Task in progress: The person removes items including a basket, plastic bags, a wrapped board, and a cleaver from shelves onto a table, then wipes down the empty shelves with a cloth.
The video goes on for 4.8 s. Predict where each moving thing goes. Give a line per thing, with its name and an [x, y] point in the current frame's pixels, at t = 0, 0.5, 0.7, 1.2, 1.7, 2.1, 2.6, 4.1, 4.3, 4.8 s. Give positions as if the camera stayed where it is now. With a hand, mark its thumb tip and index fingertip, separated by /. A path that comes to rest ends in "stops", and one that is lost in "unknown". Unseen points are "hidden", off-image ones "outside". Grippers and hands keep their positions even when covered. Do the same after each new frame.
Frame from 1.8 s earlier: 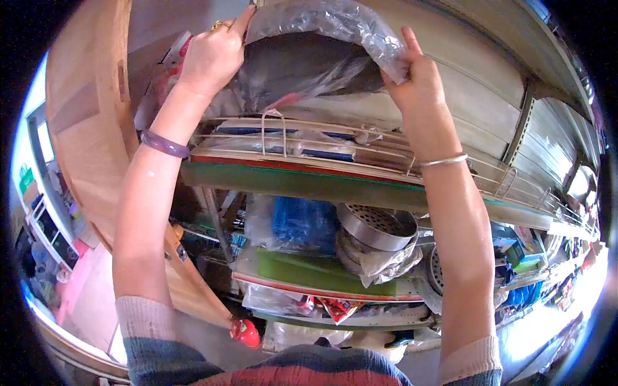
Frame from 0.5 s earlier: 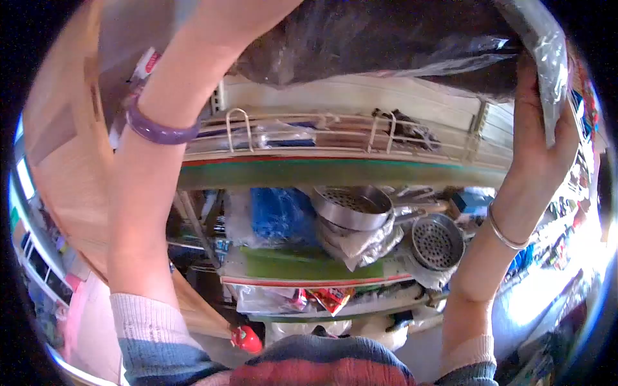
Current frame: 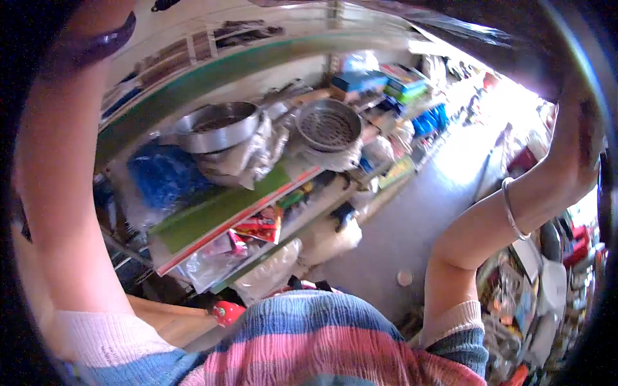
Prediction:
dark wok wrapped in plastic with red label: [387, 89] [458, 200] [467, 220] [412, 254] [400, 261] [391, 270] [385, 279] [386, 304] stops

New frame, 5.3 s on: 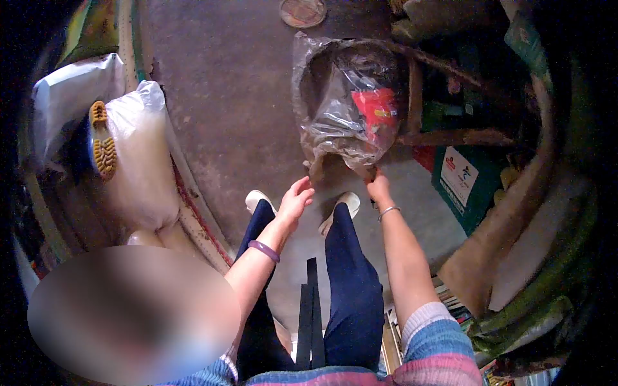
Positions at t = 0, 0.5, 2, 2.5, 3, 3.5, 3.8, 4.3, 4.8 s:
left hand: [312, 190]/[307, 178] [283, 264]/[285, 246] unknown
right hand: [365, 179]/[373, 169] [348, 215]/[356, 198] unknown

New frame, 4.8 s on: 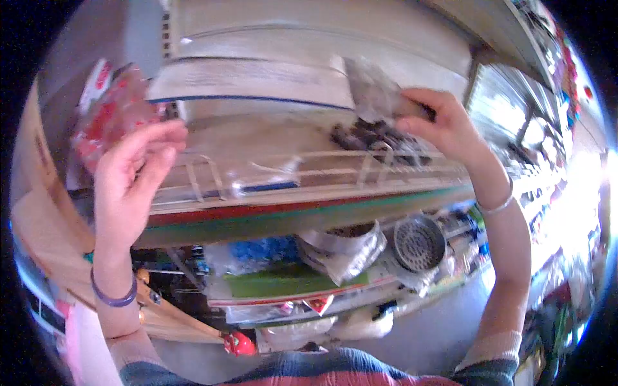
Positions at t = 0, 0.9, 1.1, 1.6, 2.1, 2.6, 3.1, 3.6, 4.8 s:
cleaver in cardboard sleeve: [270, 82] [494, 348] [490, 374] hidden hidden hidden hidden hidden hidden
left hand: [169, 147]/[175, 125] [467, 353]/[468, 350] [474, 379]/[475, 381] outside unknown
right hand: [398, 126]/[395, 105] outside/[490, 384] outside unknown

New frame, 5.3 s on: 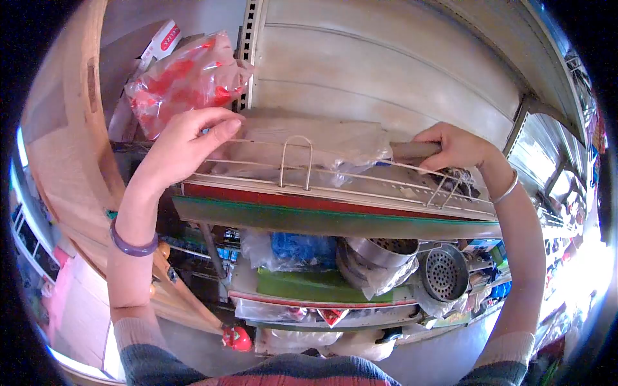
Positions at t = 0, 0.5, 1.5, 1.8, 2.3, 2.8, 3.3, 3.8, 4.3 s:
wood-handled cleaver wrapped in clear plastic: [314, 147] [403, 109] [501, 364] outside hidden hidden hidden hidden hidden
left hand: [232, 125]/[237, 123] [230, 103]/[235, 84] [479, 381]/[482, 378] outside unknown
right hand: [422, 175]/[416, 163] [493, 171]/[490, 153] outside unknown

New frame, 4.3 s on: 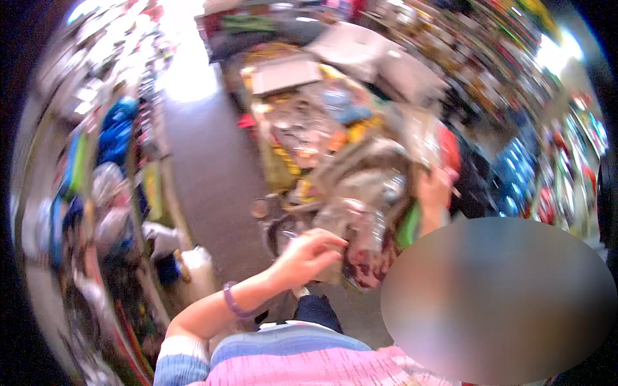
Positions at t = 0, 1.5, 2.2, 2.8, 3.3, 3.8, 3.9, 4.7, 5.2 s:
small clear plastic bag: hidden hidden [101, 357] [201, 284] [426, 163] [420, 157] hidden hidden hidden

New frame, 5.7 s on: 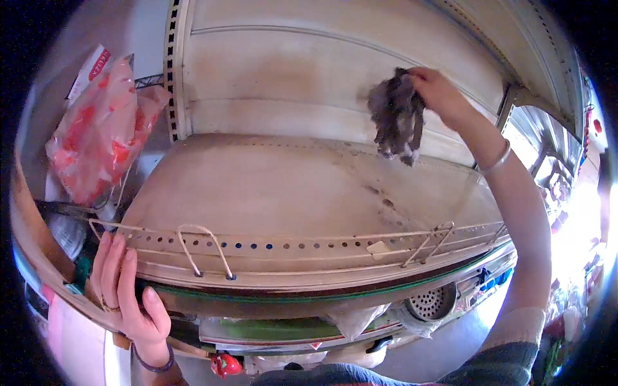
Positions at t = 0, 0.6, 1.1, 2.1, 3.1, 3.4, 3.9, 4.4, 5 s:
dark gray cleaning cloth: [397, 116] [313, 156] [209, 157] [188, 195] [191, 218] [339, 156] [398, 211] [312, 214] [163, 208]
left hand: [143, 288]/[125, 246] [148, 291]/[134, 255] [149, 287]/[139, 256] [145, 287]/[138, 255] [147, 288]/[136, 253] [145, 288]/[129, 250] [143, 286]/[128, 248] [142, 285]/[133, 250] [111, 311]/[100, 295]
right hand: [396, 85]/[392, 83] [284, 172]/[286, 138] [188, 154]/[180, 143] [186, 190]/[144, 180] [196, 202]/[147, 209] [342, 155]/[309, 150] [409, 248]/[365, 189] [286, 257]/[243, 215] [128, 223]/[114, 207]

